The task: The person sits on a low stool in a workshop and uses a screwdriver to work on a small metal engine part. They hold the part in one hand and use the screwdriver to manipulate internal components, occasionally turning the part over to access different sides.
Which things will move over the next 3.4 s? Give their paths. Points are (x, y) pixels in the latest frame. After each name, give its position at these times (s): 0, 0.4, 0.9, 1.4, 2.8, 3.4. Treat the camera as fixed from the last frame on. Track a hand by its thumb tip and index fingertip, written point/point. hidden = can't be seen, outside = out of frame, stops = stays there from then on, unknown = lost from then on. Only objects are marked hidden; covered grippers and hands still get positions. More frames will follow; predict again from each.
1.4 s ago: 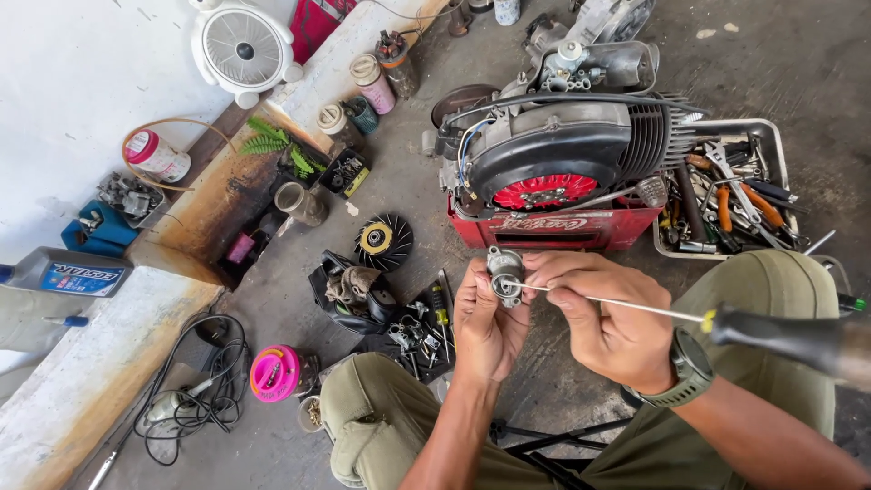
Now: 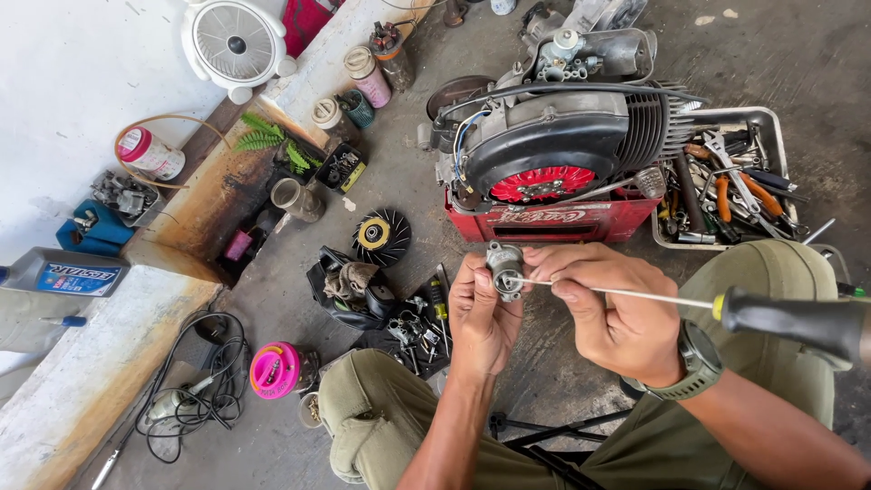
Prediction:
small gray metal engine part: (505, 269) (504, 266) (486, 261) (477, 265) (474, 280) (495, 274)
long screwdriver with black and yellow handle: (719, 308) (668, 346) (648, 371) (633, 425) (729, 297) (731, 280)
left hand: (478, 269)/(497, 273) (479, 266)/(497, 266) (473, 275)/(483, 269) (461, 279)/(459, 279) (454, 282)/(464, 267) (481, 290)/(491, 224)
right hand: (556, 280)/(551, 285) (533, 293)/(532, 290) (517, 305)/(519, 299) (530, 308)/(526, 305) (571, 282)/(523, 283) (569, 280)/(537, 282)

